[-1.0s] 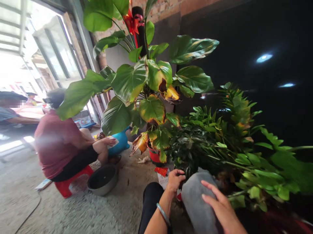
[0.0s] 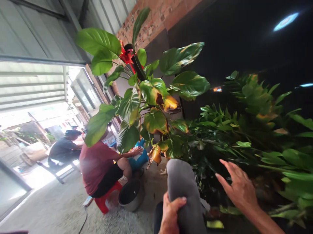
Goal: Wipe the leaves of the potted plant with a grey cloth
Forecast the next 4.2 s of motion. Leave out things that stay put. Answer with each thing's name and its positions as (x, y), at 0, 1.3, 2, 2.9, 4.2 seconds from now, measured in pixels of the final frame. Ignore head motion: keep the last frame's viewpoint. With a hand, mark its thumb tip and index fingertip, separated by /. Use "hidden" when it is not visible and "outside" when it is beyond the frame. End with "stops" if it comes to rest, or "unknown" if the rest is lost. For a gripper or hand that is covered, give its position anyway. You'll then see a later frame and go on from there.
grey cloth: (185, 194) (168, 157) (197, 186) (184, 160) (187, 178)
left hand: (183, 195)/(177, 188) (166, 152)/(168, 153) (193, 175)/(194, 176) (184, 156)/(184, 154) (186, 169)/(186, 168)
right hand: (219, 173)/(217, 163) (228, 184)/(224, 176) (231, 185)/(227, 179) (236, 186)/(232, 179) (233, 188)/(232, 181)

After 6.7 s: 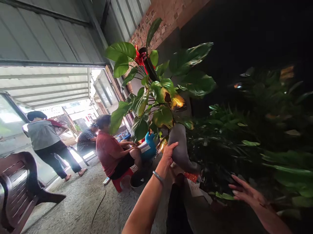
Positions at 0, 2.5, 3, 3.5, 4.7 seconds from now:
grey cloth: (180, 148) (177, 139) (177, 142) (179, 164) (210, 150)
left hand: (179, 144)/(180, 144) (176, 137)/(176, 137) (176, 137)/(176, 137) (179, 152)/(179, 154) (208, 150)/(206, 148)

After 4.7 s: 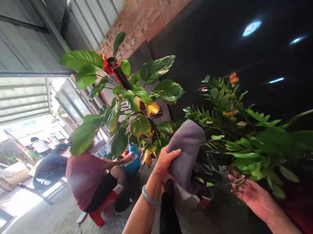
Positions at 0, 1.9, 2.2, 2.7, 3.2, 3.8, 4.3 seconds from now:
grey cloth: (186, 153) hidden (173, 170) (164, 164) (169, 182) (188, 163) (198, 149)
right hand: (238, 179)/(236, 173) (242, 185)/(239, 177) (241, 182)/(234, 175) (243, 184)/(237, 176) (242, 186)/(236, 179) stops

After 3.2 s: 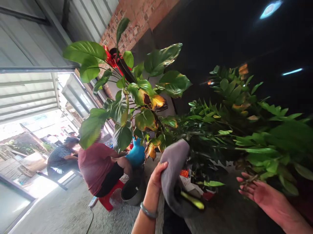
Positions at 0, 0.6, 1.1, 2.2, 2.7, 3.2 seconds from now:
grey cloth: (174, 174) (194, 157) (205, 144) (199, 144) (209, 145) (204, 200)
left hand: (171, 163)/(175, 163) (189, 150)/(189, 148) (199, 141)/(198, 139) (196, 141)/(195, 141) (205, 140)/(204, 139) (203, 197)/(203, 193)
right hand: (249, 181)/(243, 174) (251, 181)/(244, 174) (250, 181)/(246, 175) (249, 178)/(242, 173) (247, 180)/(243, 175) (256, 179)/(247, 174)

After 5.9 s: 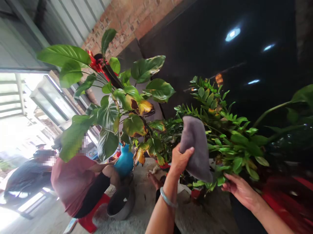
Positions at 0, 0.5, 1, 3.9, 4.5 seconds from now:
grey cloth: (196, 148) (190, 153) (178, 153) (165, 152) (189, 165)
left hand: (195, 153)/(192, 150) (188, 154)/(187, 153) (178, 154)/(177, 153) (164, 148)/(163, 150) (188, 157)/(185, 156)

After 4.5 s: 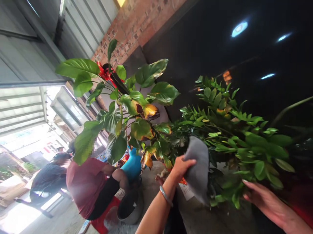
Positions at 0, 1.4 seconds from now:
grey cloth: (198, 169) (200, 176)
left hand: (197, 161)/(194, 160) (202, 166)/(199, 165)

